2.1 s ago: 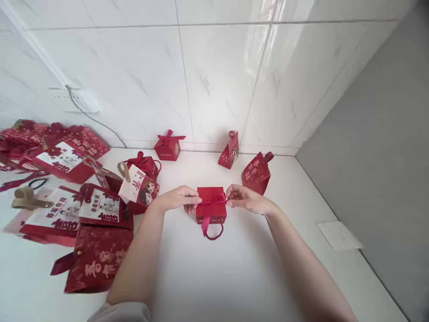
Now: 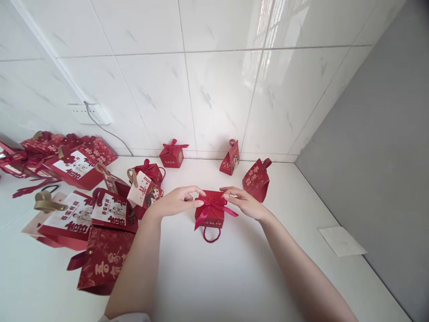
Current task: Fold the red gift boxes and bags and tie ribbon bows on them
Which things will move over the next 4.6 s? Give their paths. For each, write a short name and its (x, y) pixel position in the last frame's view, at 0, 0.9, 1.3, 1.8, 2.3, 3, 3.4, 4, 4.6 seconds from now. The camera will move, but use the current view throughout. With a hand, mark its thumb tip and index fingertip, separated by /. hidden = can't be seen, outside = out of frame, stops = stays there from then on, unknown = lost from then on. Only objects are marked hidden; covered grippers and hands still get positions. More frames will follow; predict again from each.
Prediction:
square red gift box with ribbon bow and cord handles: (211, 208) (211, 209) (209, 182) (211, 184) (210, 209) stops
left hand: (204, 202)/(204, 199) (205, 226)/(210, 185) (206, 196)/(205, 165) (205, 199)/(206, 168) (207, 197)/(205, 187) (209, 204)/(209, 206) stops
right hand: (225, 194)/(223, 202) (237, 192)/(234, 184) (228, 192)/(231, 173) (231, 187)/(230, 185) (228, 209)/(231, 208) (232, 223)/(225, 229) (237, 240)/(230, 243) (195, 221)/(192, 245) (196, 229)/(189, 244)

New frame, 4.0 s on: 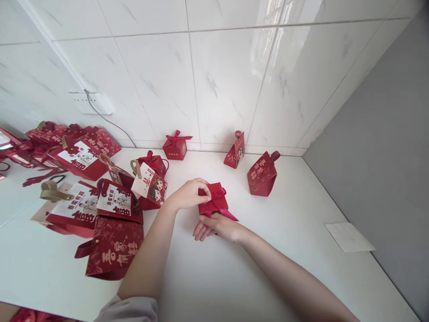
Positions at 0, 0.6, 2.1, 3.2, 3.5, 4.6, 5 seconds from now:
square red gift box with ribbon bow and cord handles: (213, 200) (213, 202) (207, 202) (224, 209) (224, 209) (216, 181) (223, 175)
left hand: (212, 198)/(211, 199) (213, 198)/(213, 200) (195, 205)/(196, 195) (190, 204)/(197, 180) (216, 245)/(205, 190) (208, 185)/(210, 183) (206, 185)/(199, 174)
right hand: (199, 213)/(195, 236) (200, 221)/(193, 235) (229, 206)/(233, 213) (245, 182)/(237, 177) (237, 191)/(229, 180) (230, 184)/(229, 173) (234, 183)/(237, 174)

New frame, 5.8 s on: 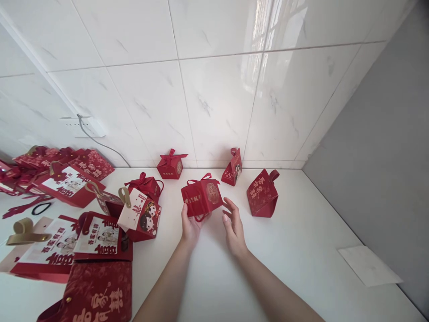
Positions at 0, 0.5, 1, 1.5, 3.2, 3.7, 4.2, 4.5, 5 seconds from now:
square red gift box with ribbon bow and cord handles: (202, 198) (209, 199) (200, 197) (195, 198) (213, 211) (206, 218) (206, 221) (207, 230) (215, 246)
left hand: (186, 204)/(200, 196) (203, 207)/(205, 201) (189, 204)/(209, 202) (189, 206)/(208, 203) (183, 206)/(189, 196) (182, 204)/(194, 201) (194, 240)/(192, 228) (191, 243)/(188, 241) (131, 241)/(131, 245)
right hand: (226, 216)/(227, 200) (224, 216)/(226, 197) (225, 216)/(226, 204) (228, 210)/(228, 205) (239, 208)/(233, 198) (239, 206)/(232, 200) (224, 224)/(220, 206) (231, 230)/(228, 225) (286, 200)/(281, 199)

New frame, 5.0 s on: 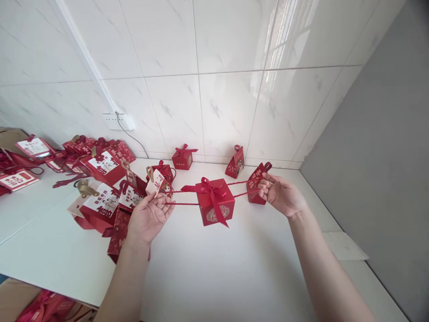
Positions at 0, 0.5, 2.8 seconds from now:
square red gift box with ribbon bow and cord handles: (215, 201) (211, 214) hidden
left hand: (159, 195)/(159, 197) (207, 202)/(209, 195) unknown
right hand: (269, 176)/(266, 176) (225, 195)/(213, 193) (219, 240)/(215, 244)

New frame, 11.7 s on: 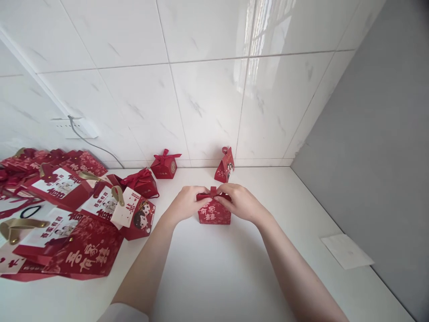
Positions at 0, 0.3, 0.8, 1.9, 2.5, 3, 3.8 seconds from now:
small red floral gift bag with red strap: (214, 208) (215, 210) (214, 213) (214, 213) (211, 217) (212, 217) (207, 198)
left hand: (212, 197)/(213, 200) (214, 200)/(210, 204) (212, 200)/(207, 207) (212, 201)/(210, 205) (208, 205)/(207, 210) (201, 205)/(205, 207) (200, 197)/(199, 190)
right hand: (220, 196)/(221, 199) (218, 197)/(223, 202) (219, 202)/(223, 204) (218, 200)/(219, 204) (215, 203)/(218, 208) (213, 204)/(216, 207) (221, 193)/(222, 187)

